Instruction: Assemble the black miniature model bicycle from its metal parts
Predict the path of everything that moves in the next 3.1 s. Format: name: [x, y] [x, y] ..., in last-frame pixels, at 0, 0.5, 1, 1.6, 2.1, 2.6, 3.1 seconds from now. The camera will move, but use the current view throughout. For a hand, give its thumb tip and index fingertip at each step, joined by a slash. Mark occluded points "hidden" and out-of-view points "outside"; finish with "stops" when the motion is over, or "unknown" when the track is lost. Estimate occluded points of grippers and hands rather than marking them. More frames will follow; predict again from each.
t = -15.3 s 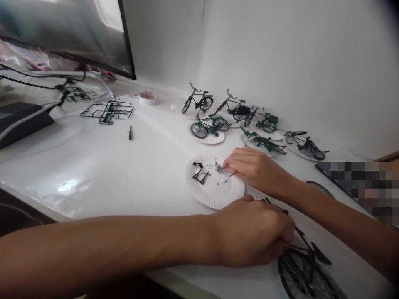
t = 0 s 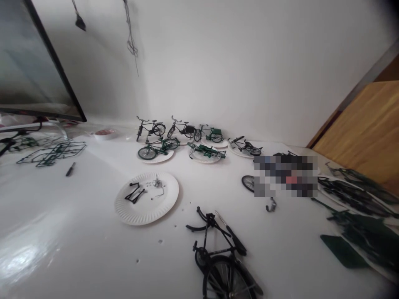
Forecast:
black miniature bicycle frame with rear wheel: [221, 262] [221, 262] [215, 252] [206, 235] [227, 179] [226, 192] [224, 197]
tiny black pedal crank: hidden hidden hidden hidden hidden [205, 168] [210, 183]

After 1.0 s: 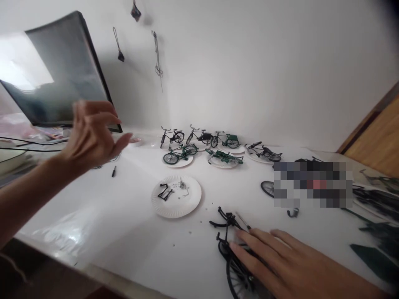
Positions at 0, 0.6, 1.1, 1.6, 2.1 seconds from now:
black miniature bicycle frame with rear wheel: [237, 253] [227, 236] [246, 184] [245, 197] [243, 202]
tiny black pedal crank: hidden hidden hidden [226, 173] [232, 186]
left hand: [137, 137]/[121, 122] [164, 183]/[171, 180] [176, 174]/[178, 177] [232, 175]/[230, 173] [236, 180]/[236, 181]
right hand: [262, 280]/[232, 246] [255, 290]/[237, 230] [261, 175]/[265, 191] [253, 186]/[251, 192] [248, 190]/[249, 199]

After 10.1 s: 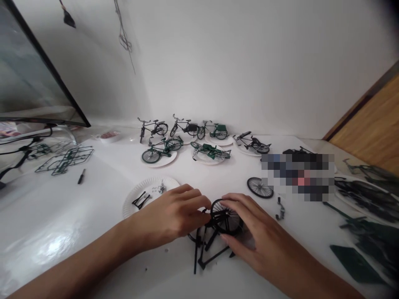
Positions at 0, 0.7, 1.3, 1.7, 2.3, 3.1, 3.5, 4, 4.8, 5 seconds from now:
black miniature bicycle frame with rear wheel: [219, 230] [211, 238] [212, 236] [211, 235] [212, 235] [220, 249] stops
tiny black pedal crank: [206, 211] [202, 218] [197, 224] [197, 224] [197, 224] [197, 224] hidden hidden hidden hidden
left hand: [207, 218]/[206, 222] [208, 218]/[210, 221] [164, 177]/[166, 178] [170, 188]/[170, 193] [154, 204]/[153, 214] [175, 211]/[178, 206] [226, 220]/[232, 202] [229, 222]/[229, 200] [226, 211]/[237, 216] [224, 209]/[235, 215]
right hand: [227, 231]/[220, 203] [220, 248]/[204, 235] [223, 246]/[207, 237] [226, 238]/[213, 233] [229, 236]/[217, 229] [234, 233]/[224, 232] [243, 224]/[237, 223] [244, 222]/[239, 225] [238, 214]/[243, 212] [237, 213]/[244, 208]

